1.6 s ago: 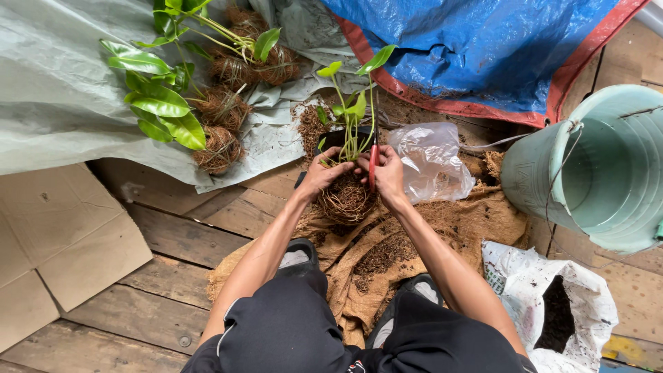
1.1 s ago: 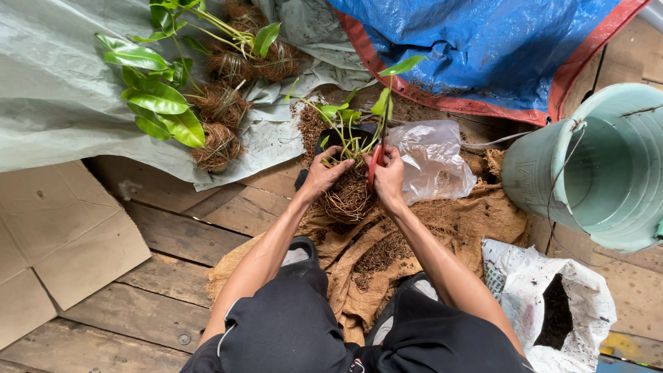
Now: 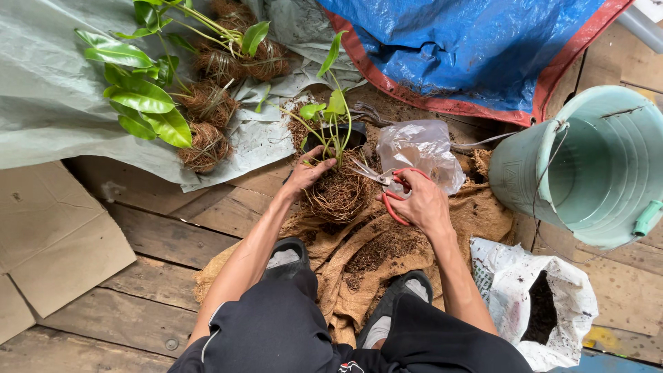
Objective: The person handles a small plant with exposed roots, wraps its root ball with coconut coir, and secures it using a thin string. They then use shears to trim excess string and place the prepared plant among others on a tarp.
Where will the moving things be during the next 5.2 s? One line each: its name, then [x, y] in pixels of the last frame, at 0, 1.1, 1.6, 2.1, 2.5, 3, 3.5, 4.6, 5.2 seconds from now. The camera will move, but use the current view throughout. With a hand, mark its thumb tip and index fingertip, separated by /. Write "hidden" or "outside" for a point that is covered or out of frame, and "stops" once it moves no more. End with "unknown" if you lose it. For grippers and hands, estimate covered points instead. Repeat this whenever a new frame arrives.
red-handled shears: [388, 185] [381, 178] [379, 178] [380, 178] [379, 183] [382, 190] [392, 183] [368, 187] [363, 186]
left hand: [334, 164]/[335, 155] [338, 161]/[334, 157] [342, 162]/[332, 153] [342, 163]/[334, 152] [342, 167]/[336, 153] [336, 166]/[331, 158] [326, 178]/[325, 157] [320, 162]/[305, 152] [329, 169]/[324, 159]
right hand: [382, 198]/[398, 177] [370, 194]/[394, 172] [369, 192]/[391, 172] [368, 194]/[394, 175] [366, 199]/[398, 182] [370, 205]/[398, 182] [381, 194]/[398, 189] [349, 186]/[365, 193] [349, 188]/[359, 192]

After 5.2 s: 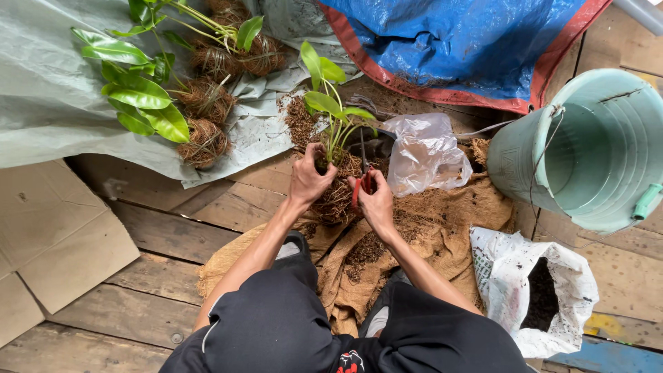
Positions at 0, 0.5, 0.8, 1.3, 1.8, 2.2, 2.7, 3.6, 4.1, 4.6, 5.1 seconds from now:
red-handled shears: [364, 178] [384, 181] [388, 166] [383, 162] [378, 163] [378, 163] [379, 166] [380, 168] stops
left hand: [329, 162]/[324, 151] [324, 164]/[310, 130] [326, 166]/[314, 131] [331, 169]/[314, 131] [333, 170]/[327, 137] [336, 168]/[326, 137] [334, 169]/[328, 141] [334, 172]/[334, 144] stops
right hand: [350, 180]/[361, 184] [380, 197]/[395, 174] [392, 180]/[395, 159] [385, 178]/[389, 152] [376, 182]/[384, 154] [377, 181]/[380, 152] [380, 182]/[385, 156] [379, 187]/[391, 160] [378, 187]/[401, 166] stops

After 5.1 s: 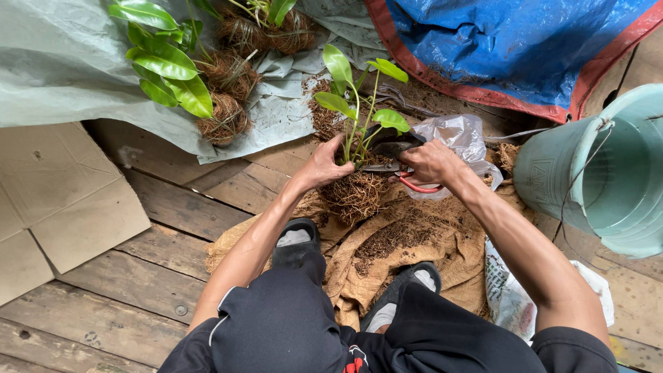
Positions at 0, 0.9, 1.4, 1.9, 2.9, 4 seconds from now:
left hand: [352, 167]/[354, 138] [342, 158]/[342, 128] [349, 158]/[346, 135] [345, 157]/[343, 143] [356, 161]/[341, 130] [355, 163]/[354, 143]
right hand: [393, 183]/[414, 164] [401, 180]/[432, 177] [393, 169]/[416, 179] [393, 187]/[409, 167] [390, 189]/[405, 164] [389, 193]/[409, 168]

